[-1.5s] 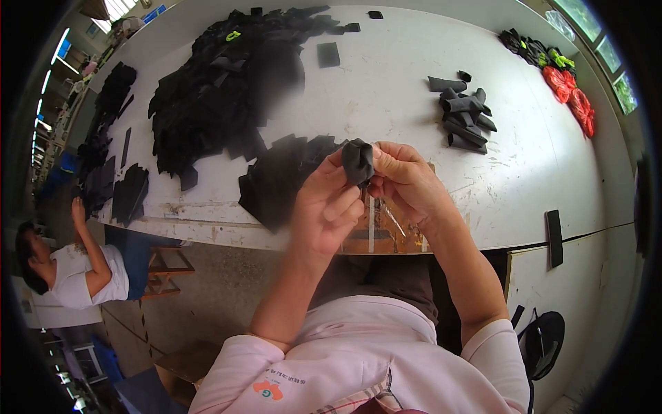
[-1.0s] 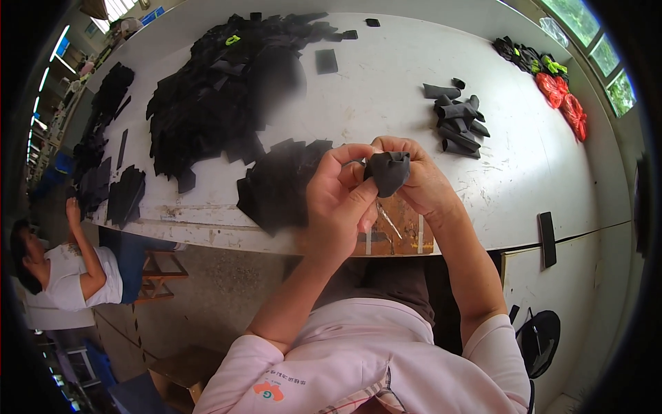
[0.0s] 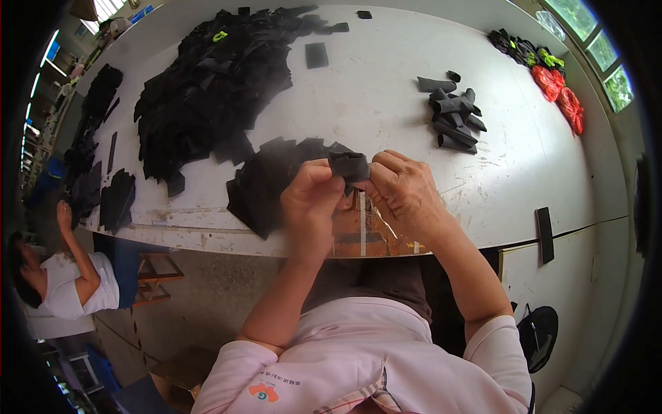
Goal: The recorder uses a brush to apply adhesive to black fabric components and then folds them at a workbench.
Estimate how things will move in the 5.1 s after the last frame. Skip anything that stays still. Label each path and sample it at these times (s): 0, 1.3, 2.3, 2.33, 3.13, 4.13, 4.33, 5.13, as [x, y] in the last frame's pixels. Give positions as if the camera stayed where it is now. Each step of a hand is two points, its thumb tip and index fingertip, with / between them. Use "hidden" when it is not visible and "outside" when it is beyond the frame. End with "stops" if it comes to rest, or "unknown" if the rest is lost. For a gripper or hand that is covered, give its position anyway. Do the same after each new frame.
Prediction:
black fabric sleeve: [349, 168] [363, 161] [380, 173] [380, 165] [361, 177] [505, 115] stops
black fabric sleeve: hidden hidden hidden hidden hidden hidden [340, 241] [385, 232]
left hand: [340, 174]/[342, 178] [351, 165]/[356, 154] [389, 181]/[385, 173] [387, 179]/[385, 170] [325, 163]/[335, 157] [305, 205]/[297, 201] [323, 250]/[318, 235] [360, 256]/[362, 243]
right hand: [356, 188]/[378, 186] [357, 191]/[378, 189] [361, 201]/[365, 206] [362, 199]/[366, 204] [358, 199]/[375, 202] [369, 236]/[363, 246] [356, 248]/[345, 252] [387, 224]/[381, 224]

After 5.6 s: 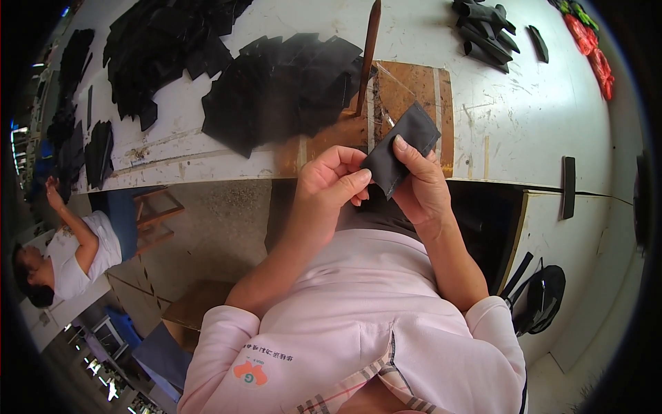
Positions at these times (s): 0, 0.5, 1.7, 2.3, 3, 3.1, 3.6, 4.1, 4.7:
black fabric sleeve: [401, 149] [399, 149] [357, 151] [367, 115] [364, 123] [364, 118] [356, 226] [349, 131] [365, 58]
left hand: [364, 174]/[368, 161] [365, 173]/[368, 162] [342, 150]/[348, 141] [337, 143]/[338, 135] [333, 136]/[334, 123] [330, 135]/[331, 124] [332, 229]/[364, 170] [351, 122]/[342, 113] [324, 53]/[349, 36]
right hand: [402, 140]/[397, 138] [400, 139]/[394, 138] [363, 158]/[369, 150] [356, 152]/[361, 135] [361, 142]/[362, 154] [358, 140]/[359, 153] [372, 179]/[368, 189] [361, 130]/[381, 121] [381, 51]/[381, 78]

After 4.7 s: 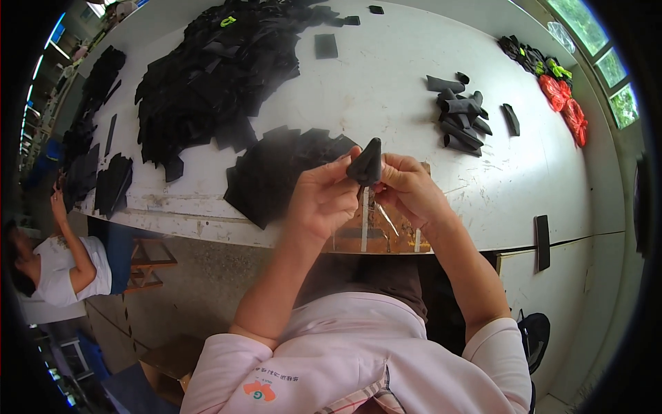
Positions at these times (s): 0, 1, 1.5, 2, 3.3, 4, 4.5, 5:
black fabric sleeve: [366, 164] [357, 172] [379, 162] [371, 118] [441, 90] [441, 90] [441, 90] hidden
black fabric sleeve: hidden hidden hidden hidden [348, 219] [352, 227] [350, 225] [363, 251]
left hand: [338, 159]/[356, 146] [344, 175]/[345, 161] [395, 167]/[392, 157] [321, 152]/[330, 147] [311, 214]/[318, 205] [326, 220]/[335, 219] [332, 217]/[339, 219] [351, 256]/[346, 252]
right hand: [377, 158]/[376, 178] [359, 194]/[377, 187] [371, 191]/[376, 194] [392, 149]/[389, 177] [359, 231]/[358, 219] [374, 236]/[370, 215] [370, 238]/[367, 220] [360, 262]/[359, 244]

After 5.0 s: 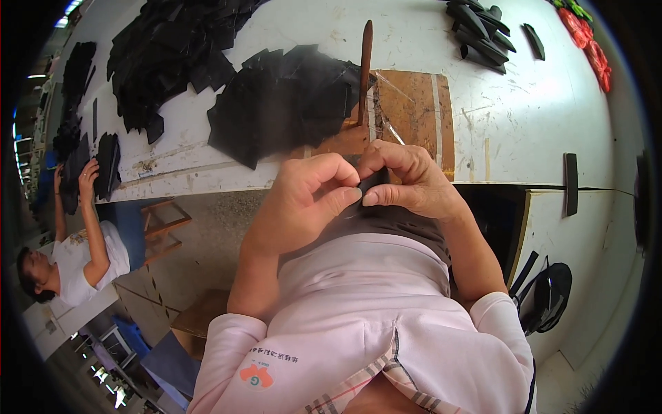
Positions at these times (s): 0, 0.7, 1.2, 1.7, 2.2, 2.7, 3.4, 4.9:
black fabric sleeve: [370, 184] [378, 187] [378, 187] [339, 191] [329, 176] [370, 148] [313, 161] [319, 167]
left hand: [355, 192]/[348, 187] [354, 166]/[362, 166] [356, 186]/[362, 171] [334, 179]/[332, 169] [315, 156]/[310, 149] [310, 155]/[309, 147] [301, 150]/[297, 141] [305, 161]/[281, 131]
right hand: [367, 199]/[365, 175] [384, 178]/[385, 183] [381, 176]/[386, 183] [352, 196]/[363, 186] [332, 170]/[351, 167] [324, 172]/[336, 165] [329, 166]/[337, 157] [348, 155]/[351, 155]

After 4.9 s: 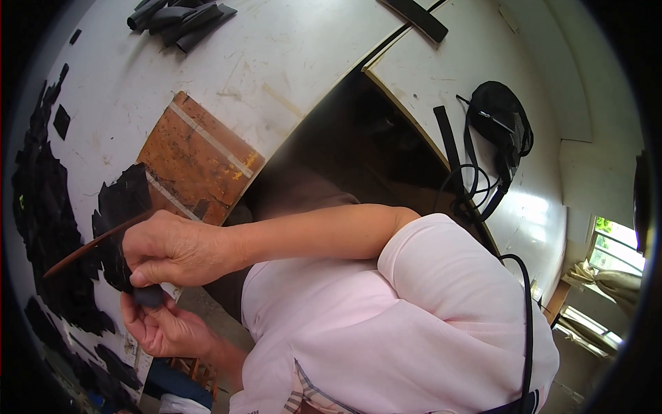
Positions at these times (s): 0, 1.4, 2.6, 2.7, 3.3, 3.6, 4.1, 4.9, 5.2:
black fabric sleeve: [149, 294] [81, 287] [77, 233] [81, 233] [95, 226] [103, 229] [72, 249] [88, 231] [97, 231]
left hand: [145, 294]/[123, 288] [66, 295]/[53, 274] [76, 248]/[60, 232] [80, 249]/[65, 233] [85, 245]/[80, 221] [95, 252]/[92, 225] [72, 272]/[70, 264] [70, 265]/[67, 240] [81, 263]/[86, 237]
right hand: [138, 286]/[147, 273] [62, 270]/[78, 261] [65, 220]/[92, 226] [68, 216]/[93, 224] [85, 220]/[99, 220] [86, 213]/[107, 220] [108, 247]/[107, 214] [118, 235]/[130, 212] [128, 231]/[141, 212]

